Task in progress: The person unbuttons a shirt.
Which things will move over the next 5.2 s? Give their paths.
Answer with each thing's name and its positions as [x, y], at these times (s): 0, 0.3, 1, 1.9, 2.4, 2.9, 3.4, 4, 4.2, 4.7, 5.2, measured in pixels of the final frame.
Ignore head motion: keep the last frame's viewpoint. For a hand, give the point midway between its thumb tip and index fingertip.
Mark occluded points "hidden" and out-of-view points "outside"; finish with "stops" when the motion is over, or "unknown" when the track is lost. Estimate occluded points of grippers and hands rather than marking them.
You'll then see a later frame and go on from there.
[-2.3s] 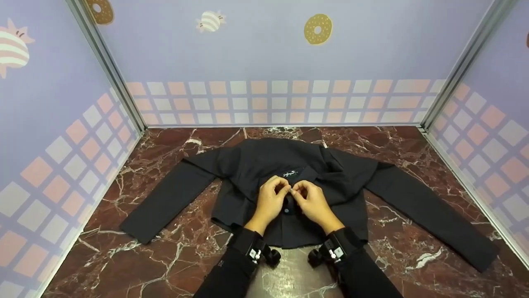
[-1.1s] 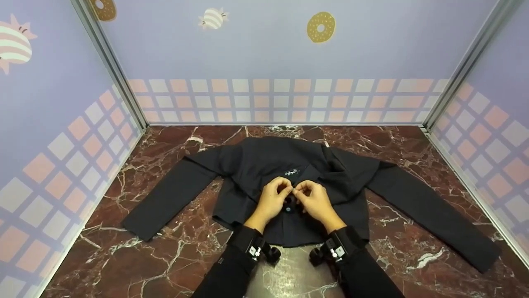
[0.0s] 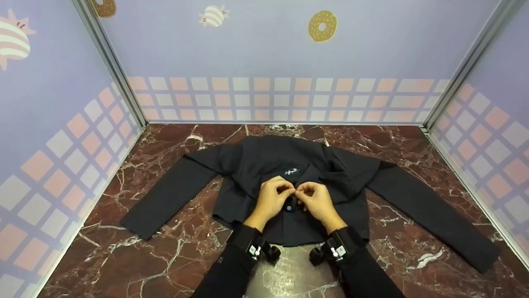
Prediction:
left hand: [292, 185] [289, 180] [291, 184] [291, 185] [289, 185] [290, 187] [290, 184] [290, 184] [289, 184] [273, 167] [284, 168]
right hand: [293, 188] [293, 186] [294, 186] [293, 185] [295, 184] [293, 186] [294, 184] [295, 185] [294, 184] [310, 170] [313, 161]

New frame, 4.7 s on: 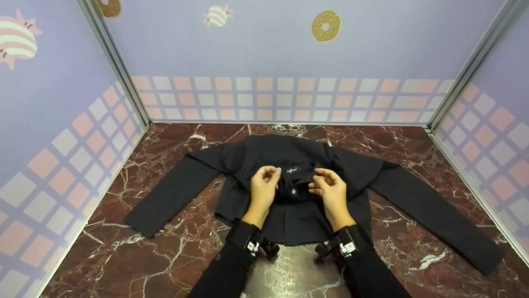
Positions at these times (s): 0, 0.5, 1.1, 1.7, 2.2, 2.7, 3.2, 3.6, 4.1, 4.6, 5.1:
left hand: [276, 167] [286, 168] [293, 177] [288, 167] [293, 185] stops
right hand: [312, 170] [315, 161] [312, 157] [304, 167] [293, 181] [295, 183] stops

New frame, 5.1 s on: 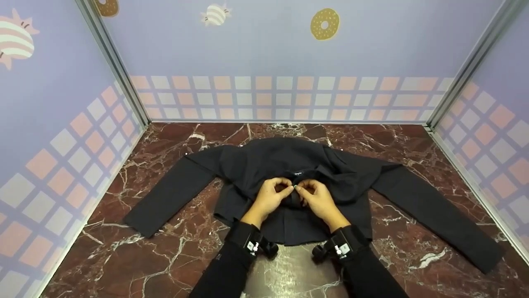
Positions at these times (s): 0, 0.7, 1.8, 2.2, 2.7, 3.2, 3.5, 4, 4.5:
left hand: [290, 183] [290, 180] [291, 183] [289, 179] [270, 168] [284, 170] [295, 184] [291, 171] [286, 163]
right hand: [294, 184] [293, 185] [293, 184] [295, 183] [315, 172] [315, 169] [313, 167] [312, 164] [305, 164]

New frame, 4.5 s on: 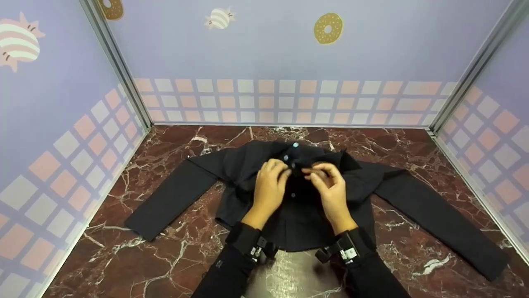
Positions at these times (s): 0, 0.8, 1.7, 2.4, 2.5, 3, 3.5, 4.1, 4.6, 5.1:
left hand: [289, 167] [291, 186] stops
right hand: [308, 169] [295, 184] stops

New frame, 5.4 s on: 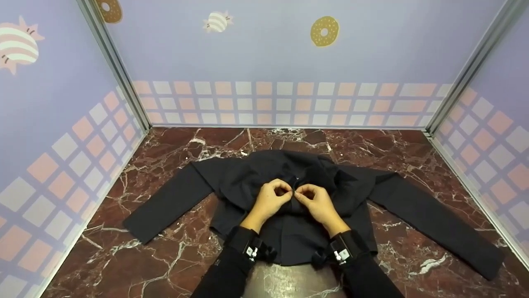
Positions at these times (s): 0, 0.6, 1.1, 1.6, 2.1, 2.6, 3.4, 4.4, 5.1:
black long-sleeved button-up shirt: [293, 184] [294, 184] [294, 184] [294, 185] [300, 181] [300, 189] [292, 193] [292, 198] [293, 199]
left hand: [289, 188] [290, 189] [286, 181] [265, 168] [299, 190] [295, 178] [288, 187] stops
right hand: [292, 190] [292, 189] [299, 181] [317, 172] [319, 163] [319, 163] [290, 183] [292, 188] [293, 189]

